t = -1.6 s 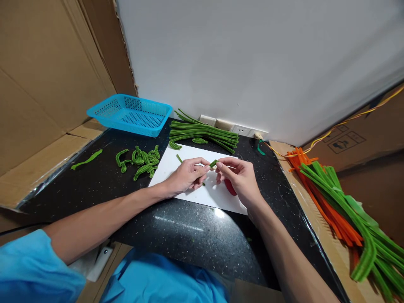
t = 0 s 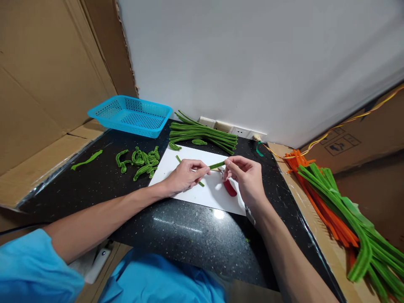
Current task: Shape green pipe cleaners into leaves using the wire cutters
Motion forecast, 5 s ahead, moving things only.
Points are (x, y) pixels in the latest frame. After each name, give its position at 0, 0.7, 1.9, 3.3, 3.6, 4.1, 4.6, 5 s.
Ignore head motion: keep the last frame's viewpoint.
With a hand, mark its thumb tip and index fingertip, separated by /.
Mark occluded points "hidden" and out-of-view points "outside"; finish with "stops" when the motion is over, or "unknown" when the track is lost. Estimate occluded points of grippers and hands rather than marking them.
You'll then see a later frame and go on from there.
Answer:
green pipe cleaner: (217, 165) (216, 164) (207, 162) (212, 165) (213, 167) (206, 167) stops
left hand: (213, 169)/(210, 176) (210, 167)/(207, 172) (210, 163)/(204, 167) (206, 163)/(203, 168) (206, 166)/(201, 172) (210, 169)/(210, 170) (211, 165)/(207, 171) (213, 165)/(208, 170)
right hand: (222, 161)/(224, 165) (224, 160)/(224, 164) (216, 164)/(217, 169) (217, 163)/(217, 172) (215, 166)/(219, 177) (215, 169)/(214, 172) (216, 168)/(214, 164) (216, 169)/(213, 168)

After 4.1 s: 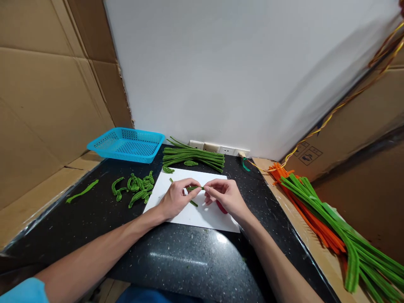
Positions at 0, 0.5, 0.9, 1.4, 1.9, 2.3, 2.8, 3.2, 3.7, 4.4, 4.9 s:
green pipe cleaner: (196, 188) (199, 186) (196, 186) (195, 185) (195, 185) (195, 184) (194, 184) (193, 181) (189, 181) (195, 181) (192, 180)
red-handled wire cutters: (221, 206) hidden hidden hidden hidden hidden hidden hidden (218, 196) (220, 181) (221, 178)
left hand: (200, 189)/(201, 189) (200, 185)/(198, 191) (202, 185)/(198, 190) (202, 185)/(198, 188) (202, 185)/(199, 187) (201, 183)/(198, 186) (200, 183)/(197, 186) (199, 178)/(194, 185) (195, 179)/(194, 183) (198, 180)/(194, 181) (196, 177)/(192, 183)
right hand: (203, 189)/(204, 191) (205, 188)/(203, 184) (205, 189)/(203, 188) (205, 190)/(201, 189) (206, 189)/(202, 189) (205, 189)/(203, 188) (206, 189)/(202, 188) (208, 187)/(205, 189) (213, 201)/(222, 191) (219, 187)/(217, 176) (228, 170)/(216, 172)

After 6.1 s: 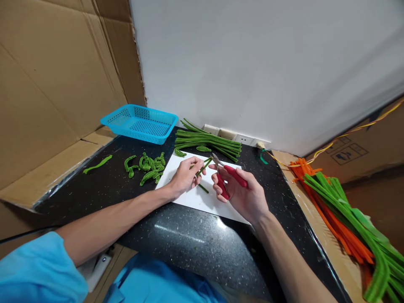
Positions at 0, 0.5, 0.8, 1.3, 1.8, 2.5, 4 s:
green pipe cleaner: (204, 167) (210, 169) (212, 168) (213, 173) (209, 166) (209, 168) (205, 163)
left hand: (206, 160)/(203, 168) (213, 167)/(208, 172) stops
right hand: (235, 168)/(215, 168) (233, 172)/(223, 168) (233, 171)/(223, 166) (235, 171)/(223, 162) (233, 173)/(223, 162) (222, 171)/(222, 167) (219, 176)/(218, 167)

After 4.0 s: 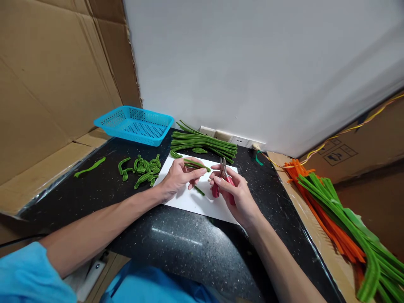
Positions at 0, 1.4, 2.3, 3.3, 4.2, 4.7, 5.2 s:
red-handled wire cutters: (223, 177) (221, 183) (220, 182) (220, 183) (219, 183) (216, 184) (215, 182)
left hand: (209, 170)/(204, 169) (204, 162)/(197, 162) (207, 165)/(204, 162) (209, 168)/(206, 166) (207, 168)/(203, 166) (208, 167)/(204, 168) (207, 165)/(204, 170)
right hand: (214, 178)/(213, 169) (216, 185)/(213, 187) (215, 183)/(211, 184) (216, 186)/(218, 191) (208, 185)/(212, 190) (200, 186)/(214, 193) (202, 187)/(213, 191)

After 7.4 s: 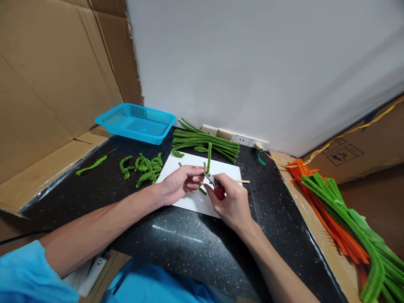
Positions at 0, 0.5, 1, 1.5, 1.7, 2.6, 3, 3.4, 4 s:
left hand: (207, 171)/(201, 174) (207, 176)/(205, 177) (211, 173)/(208, 175) (215, 173)/(208, 171) (215, 173)/(209, 170) (214, 171)/(205, 168) (207, 169)/(204, 168) (203, 169)/(204, 171) (201, 168)/(204, 171)
right hand: (207, 185)/(211, 188) (212, 184)/(210, 183) (215, 184)/(211, 183) (213, 184)/(212, 188) (215, 183)/(213, 190) (205, 185)/(205, 189) (204, 186)/(204, 191) stops

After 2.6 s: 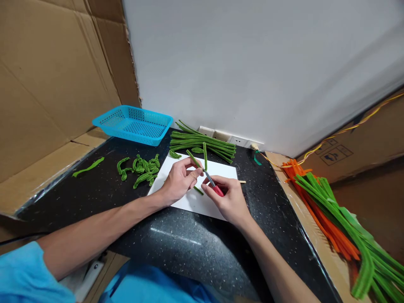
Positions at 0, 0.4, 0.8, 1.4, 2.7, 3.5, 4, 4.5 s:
red-handled wire cutters: (214, 185) (213, 186) (212, 186) (212, 186) (213, 185) (220, 178) (224, 191) (222, 198)
left hand: (209, 171)/(201, 168) (203, 170)/(200, 168) (199, 170)/(200, 172) (197, 169)/(200, 172) (199, 173)/(203, 174) (205, 168)/(200, 168) (205, 167)/(199, 167) (209, 170)/(202, 170)
right hand: (201, 186)/(201, 189) (200, 187)/(200, 191) (199, 186)/(201, 191) (198, 187)/(201, 191) (199, 183)/(201, 189) (209, 176)/(212, 184) (216, 180)/(218, 182) (214, 182)/(215, 182)

